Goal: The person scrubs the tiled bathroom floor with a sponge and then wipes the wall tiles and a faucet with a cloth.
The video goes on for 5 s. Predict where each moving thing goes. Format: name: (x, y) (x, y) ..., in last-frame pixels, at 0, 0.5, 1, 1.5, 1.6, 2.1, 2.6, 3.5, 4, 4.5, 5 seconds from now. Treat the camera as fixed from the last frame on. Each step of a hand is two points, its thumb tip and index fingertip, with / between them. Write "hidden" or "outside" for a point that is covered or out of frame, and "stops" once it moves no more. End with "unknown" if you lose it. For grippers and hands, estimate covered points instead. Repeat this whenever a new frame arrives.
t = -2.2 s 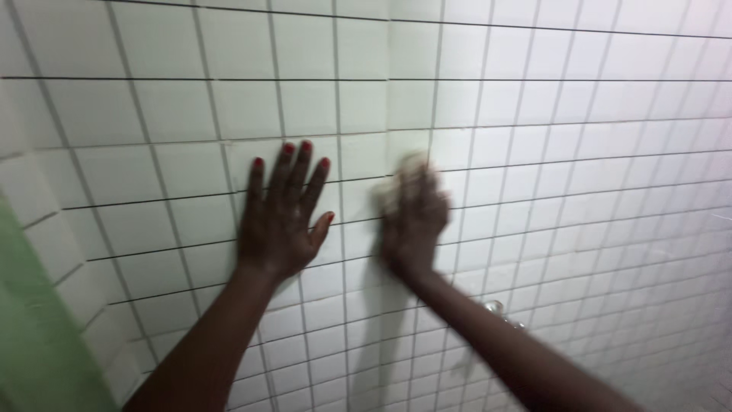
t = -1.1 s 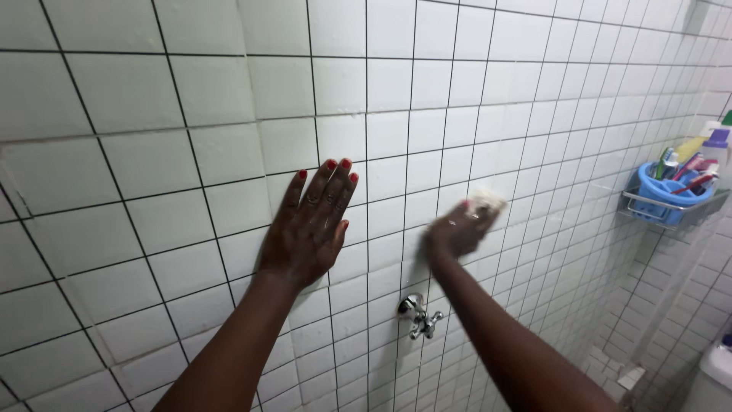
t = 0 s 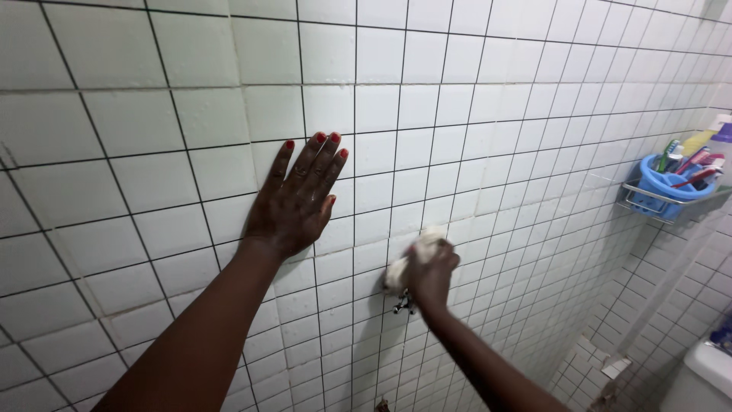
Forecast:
white cloth: (419, 252) (407, 273) (432, 216) (455, 219) (492, 234) (466, 113) (511, 201) (491, 201) (599, 149) (588, 165) (549, 160)
left hand: (332, 197)/(342, 149) (348, 229)/(367, 189) (404, 248)/(416, 212) (379, 197)/(380, 144) (390, 202)/(393, 150) (426, 195)/(440, 151) (486, 156)/(497, 111) (546, 113)/(554, 71) (543, 121)/(555, 78) (547, 129)/(557, 84) (472, 222)/(490, 190)
right hand: (412, 248)/(442, 243) (414, 271)/(402, 281) (415, 227)/(445, 199) (443, 220)/(465, 192) (495, 225)/(515, 212) (445, 138)/(466, 105) (503, 204)/(528, 194) (482, 204)/(497, 169) (579, 155)/(612, 140) (574, 169)/(605, 155) (529, 176)/(556, 150)

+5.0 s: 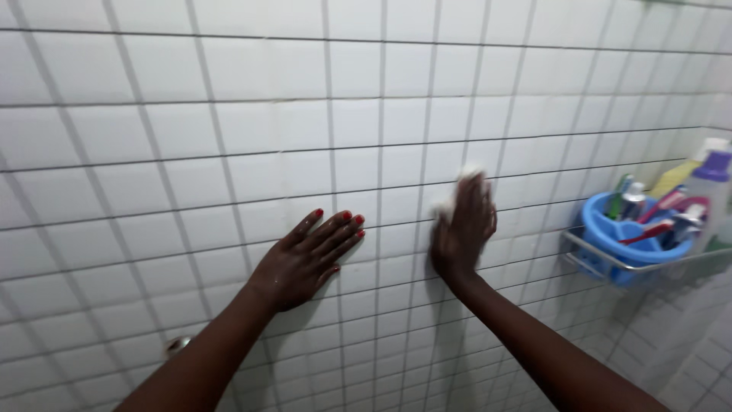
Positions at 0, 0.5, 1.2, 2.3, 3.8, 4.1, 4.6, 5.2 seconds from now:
white cloth: (461, 192) (316, 310) (305, 386) (229, 335) (223, 342) (244, 339) (243, 335) (253, 340)
left hand: (342, 267)/(364, 229) (195, 333)/(200, 329) (182, 361)/(186, 371) (219, 332)/(258, 351) (265, 319)/(279, 322) (265, 327)/(279, 327) (260, 326)/(277, 332) (264, 323)/(279, 338)
right hand: (439, 211)/(468, 181) (299, 332)/(270, 318) (339, 348)/(354, 361) (216, 339)/(239, 325) (200, 366)/(231, 350) (234, 337)/(258, 332) (216, 346)/(248, 340) (233, 356)/(254, 347)

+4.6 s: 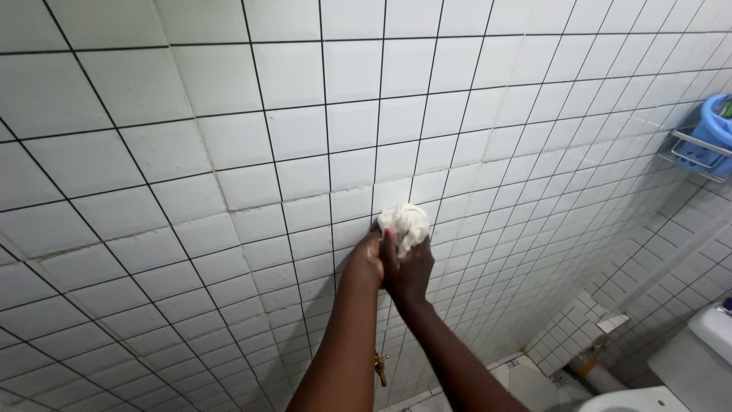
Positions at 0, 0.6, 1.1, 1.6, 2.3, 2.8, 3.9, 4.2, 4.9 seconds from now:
white cloth: (404, 225) (409, 230) (466, 243) (397, 241) (403, 226) (394, 243) (442, 235) (407, 218) (419, 218)
left hand: (386, 225)/(395, 231) (394, 221)/(404, 235) (409, 210)/(416, 225) (399, 219)/(407, 231) (393, 218)/(405, 225) (393, 216)/(406, 224) (401, 220)/(405, 236) (401, 212)/(409, 218) (388, 227)/(399, 233)
right hand: (386, 234)/(402, 231) (402, 242)/(403, 238) (454, 235)/(462, 240) (381, 246)/(398, 231) (388, 218)/(398, 215) (375, 237)/(397, 232) (470, 222)/(447, 225) (412, 224)/(434, 210) (411, 220)/(422, 210)

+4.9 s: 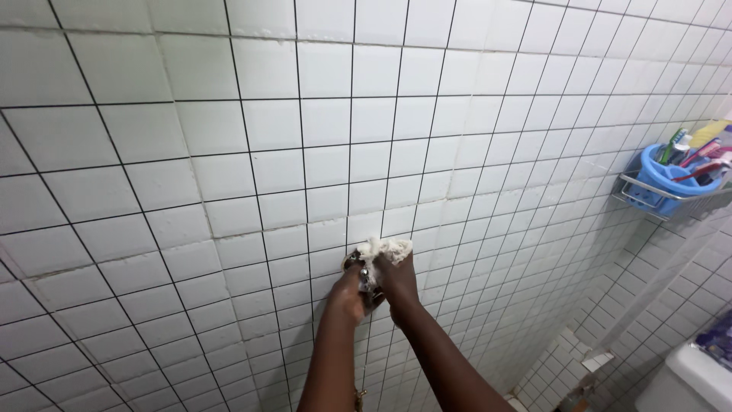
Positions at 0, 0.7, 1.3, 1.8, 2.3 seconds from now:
white cloth: (384, 252) (383, 247) (375, 248) (372, 254) (371, 246)
left hand: (359, 261)/(371, 266) (373, 240)/(367, 262) (355, 253)/(366, 269) (350, 263)/(355, 271) (356, 263)/(361, 269)
right hand: (376, 254)/(388, 244) (374, 250)/(385, 248) (371, 252)/(378, 246) (367, 266)/(372, 258) (369, 259)/(371, 255)

